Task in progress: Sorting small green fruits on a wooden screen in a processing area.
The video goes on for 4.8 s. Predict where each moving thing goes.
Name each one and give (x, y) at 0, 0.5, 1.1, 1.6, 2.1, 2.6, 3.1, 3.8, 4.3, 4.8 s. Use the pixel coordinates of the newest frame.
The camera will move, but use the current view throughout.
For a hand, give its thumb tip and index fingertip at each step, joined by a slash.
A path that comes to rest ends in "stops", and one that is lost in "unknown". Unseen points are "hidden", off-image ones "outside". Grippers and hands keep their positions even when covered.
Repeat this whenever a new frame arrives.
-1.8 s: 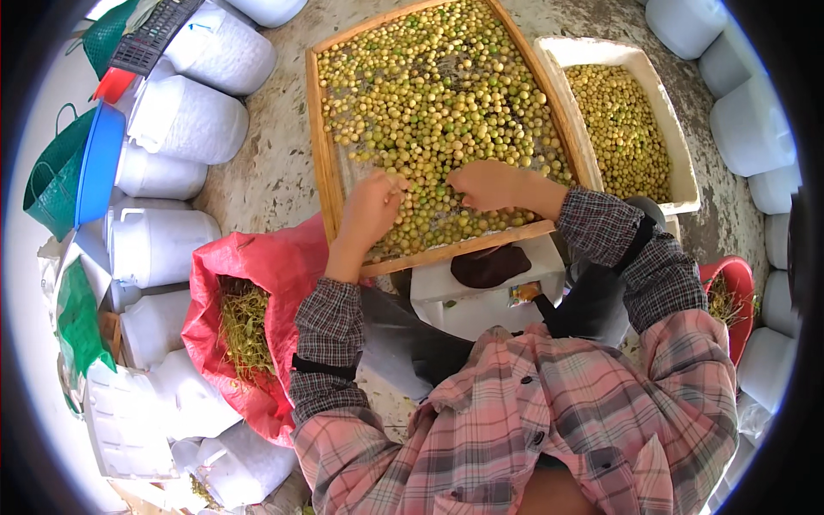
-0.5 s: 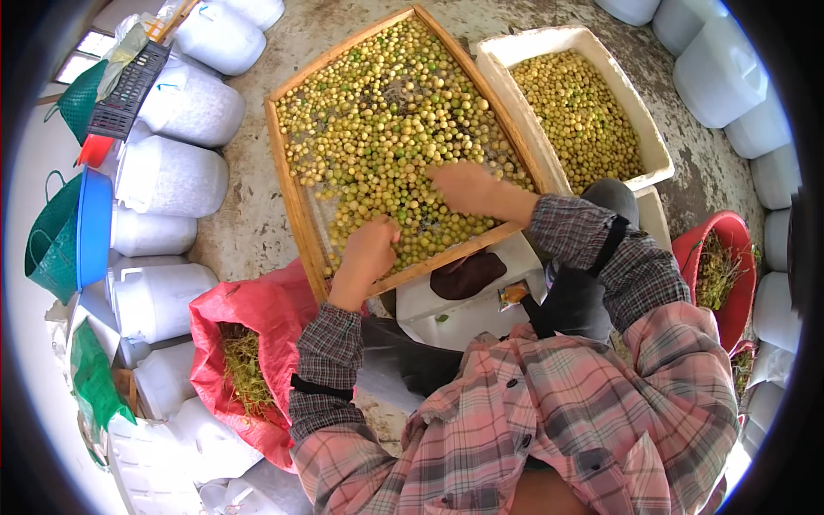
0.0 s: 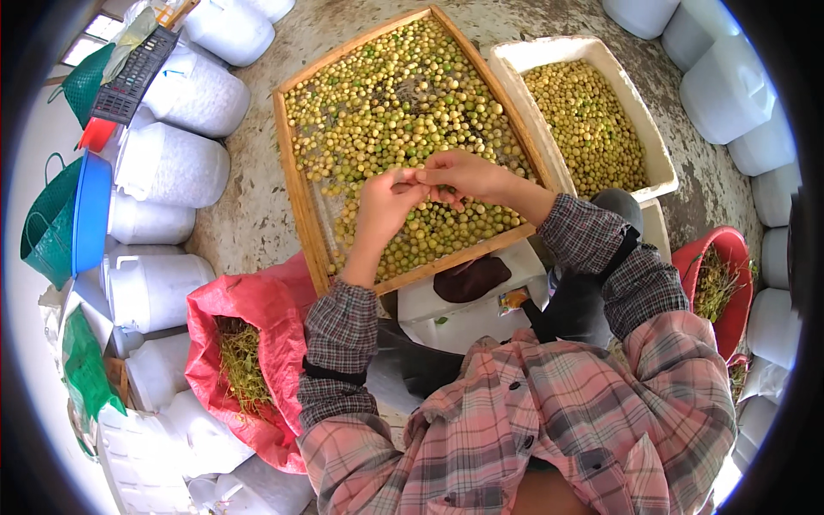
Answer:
left hand: (420, 185)/(419, 177) (438, 175)/(433, 165) (428, 214)/(421, 214) (425, 197)/(425, 180) (203, 374)/(194, 369) (413, 214)/(416, 207) (377, 238)/(376, 227) (385, 240)/(384, 235) (400, 179)/(398, 178) (407, 164)/(407, 168)
right hand: (423, 175)/(431, 186) (437, 168)/(440, 173) (474, 198)/(471, 193) (438, 179)/(440, 177) (434, 158)/(437, 157) (458, 186)/(453, 184) (432, 222)/(425, 220) (429, 240)/(430, 235) (433, 240)/(428, 235) (431, 212)/(428, 210)

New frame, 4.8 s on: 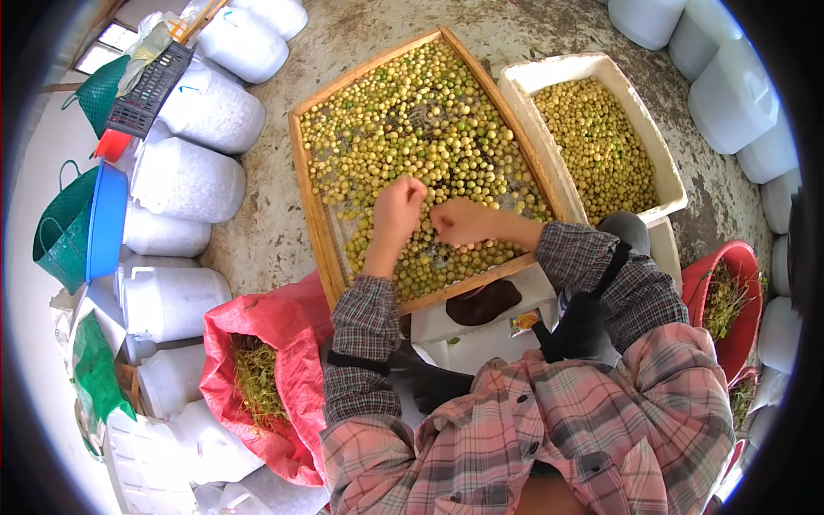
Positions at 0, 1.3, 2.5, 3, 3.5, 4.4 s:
left hand: (419, 191)/(419, 196) (425, 185)/(422, 181) (431, 199)/(428, 192) (438, 188)/(441, 183) (446, 160)/(437, 141) (420, 160)/(421, 159)
right hand: (442, 238)/(440, 236) (479, 171)/(478, 173) (486, 129)/(477, 134) stops

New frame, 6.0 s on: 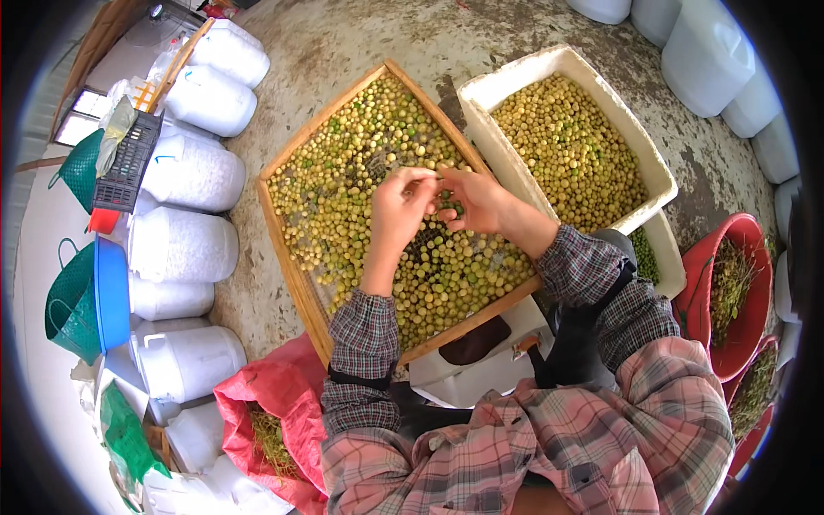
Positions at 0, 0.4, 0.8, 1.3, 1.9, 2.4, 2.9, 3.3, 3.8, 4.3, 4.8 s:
handful of small green fruits: (447, 202) (443, 211) (631, 161) hidden hidden hidden hidden hidden hidden hidden hidden
left hand: (426, 181)/(424, 177) (426, 216)/(420, 214) (383, 194)/(381, 193) (448, 163)/(448, 157) (388, 149)/(387, 155) (389, 151)/(386, 158) (364, 154)/(360, 163) (395, 149)/(389, 156) (364, 129)/(373, 126) (390, 110)/(394, 113) (399, 142)/(400, 138)
right hand: (440, 168)/(432, 195) (426, 190)/(427, 213) (621, 127)/(620, 151) (633, 226)/(637, 222) (421, 145)/(408, 137) (417, 186)/(410, 185) (419, 148)/(405, 144) (411, 126)/(406, 125) (410, 140)/(407, 138) (399, 112)/(397, 123) (540, 115)/(542, 132)

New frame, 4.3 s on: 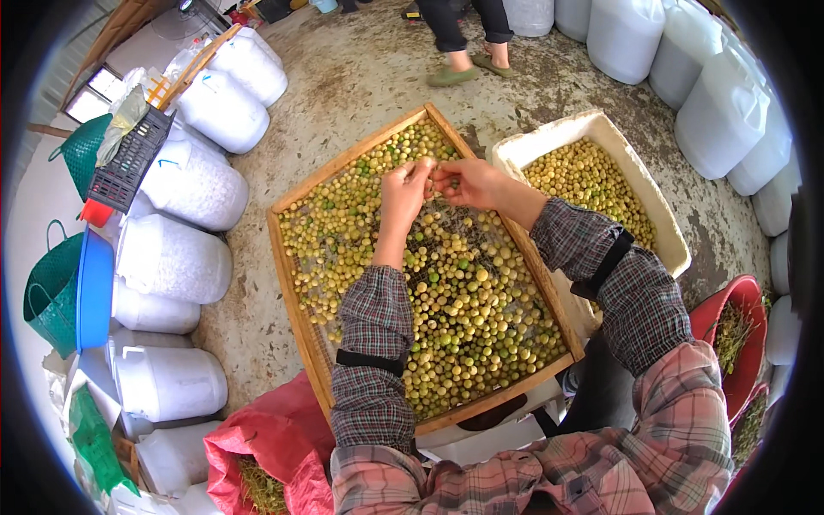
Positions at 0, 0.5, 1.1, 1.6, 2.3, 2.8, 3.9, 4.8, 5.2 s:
small bunch of stems and leaf bits: hidden hidden hidden hidden hidden hidden (411, 227) (416, 311) hidden
left hand: (430, 163)/(431, 166) (429, 197)/(431, 193) (405, 174)/(406, 172) (434, 172)/(429, 178) (389, 185)/(390, 183) (430, 202)/(426, 202) (396, 207)/(409, 199) (400, 293)/(416, 285) outside
right hand: (438, 167)/(435, 178) (591, 194)/(590, 211) (654, 329)/(656, 323) (650, 238)/(649, 230) (438, 166)/(438, 163) (440, 164)/(442, 160) (415, 226)/(406, 220) (418, 315)/(413, 310) (390, 284)/(391, 286)

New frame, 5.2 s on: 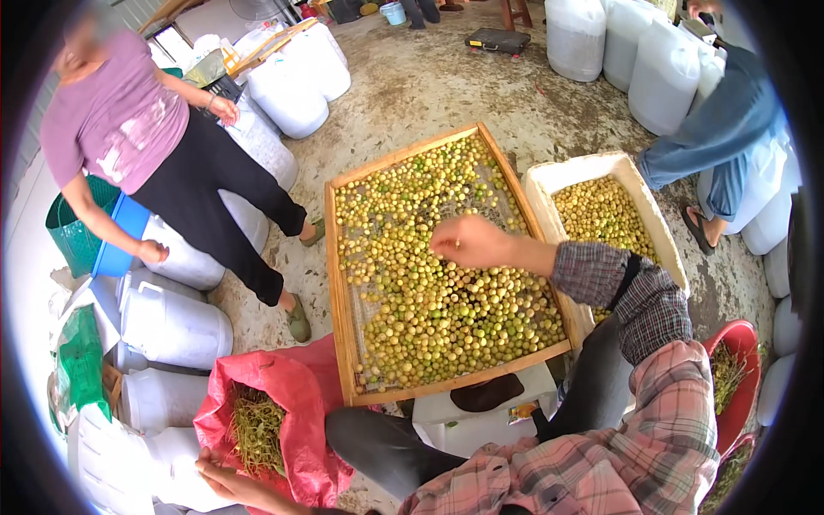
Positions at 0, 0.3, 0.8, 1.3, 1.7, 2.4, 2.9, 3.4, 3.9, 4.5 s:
small bunch of stems and leaf bits: hidden hidden hidden (418, 256) (405, 237) (424, 203) hidden hidden hidden (422, 210)
left hand: (199, 460)/(206, 450) (238, 449)/(218, 445) (228, 436)/(188, 424) (404, 236)/(422, 234) (396, 219)/(408, 219) (433, 204)/(428, 205) (439, 203)/(436, 202) (455, 203)/(450, 202) (429, 196)/(425, 201) (419, 200)/(422, 197)
right hand: (438, 249)/(438, 252) (452, 152)/(452, 149) (452, 157)/(458, 160) (418, 248)/(419, 245) (434, 204)/(433, 184) (446, 187)/(458, 182) (449, 193)/(458, 190) (485, 176)/(481, 174) (477, 168)/(480, 172) (468, 181)/(466, 176)

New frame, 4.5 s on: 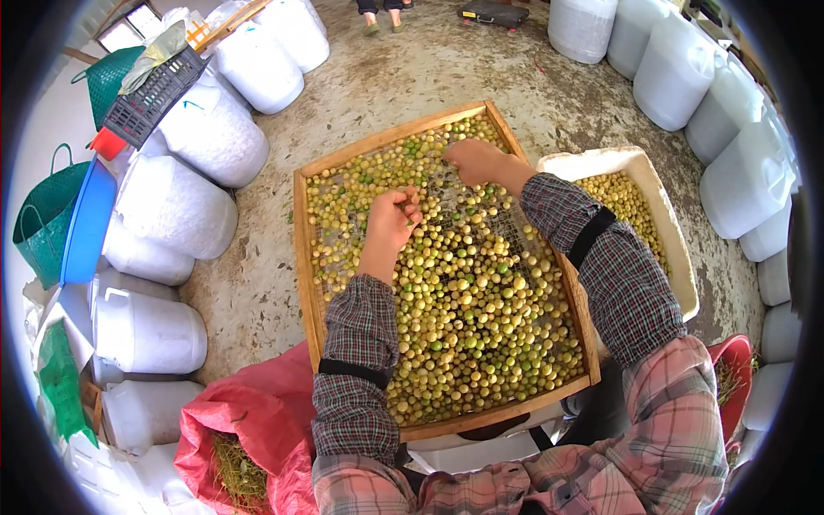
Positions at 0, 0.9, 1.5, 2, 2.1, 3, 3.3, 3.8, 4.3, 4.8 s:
pile of small yellow-green fruits: (444, 274) (444, 274) (444, 274) (444, 274) (444, 274) (440, 277) (448, 301) (451, 305) (443, 307) (443, 307)
left hand: (404, 196)/(408, 192) (196, 486)/(181, 479) (233, 493)/(231, 492) outside outside (361, 201)/(355, 193) (387, 259)/(381, 244) (398, 291)/(399, 287) (349, 237)/(352, 235) (352, 230)/(351, 228)
right hand: (463, 171)/(459, 165) (431, 180)/(434, 178) (386, 176)/(395, 175) (255, 476)/(238, 472) (266, 430)/(261, 426) (365, 196)/(358, 181) (393, 255)/(392, 239) (473, 309)/(454, 293) (413, 208)/(413, 202) (375, 192)/(374, 200)

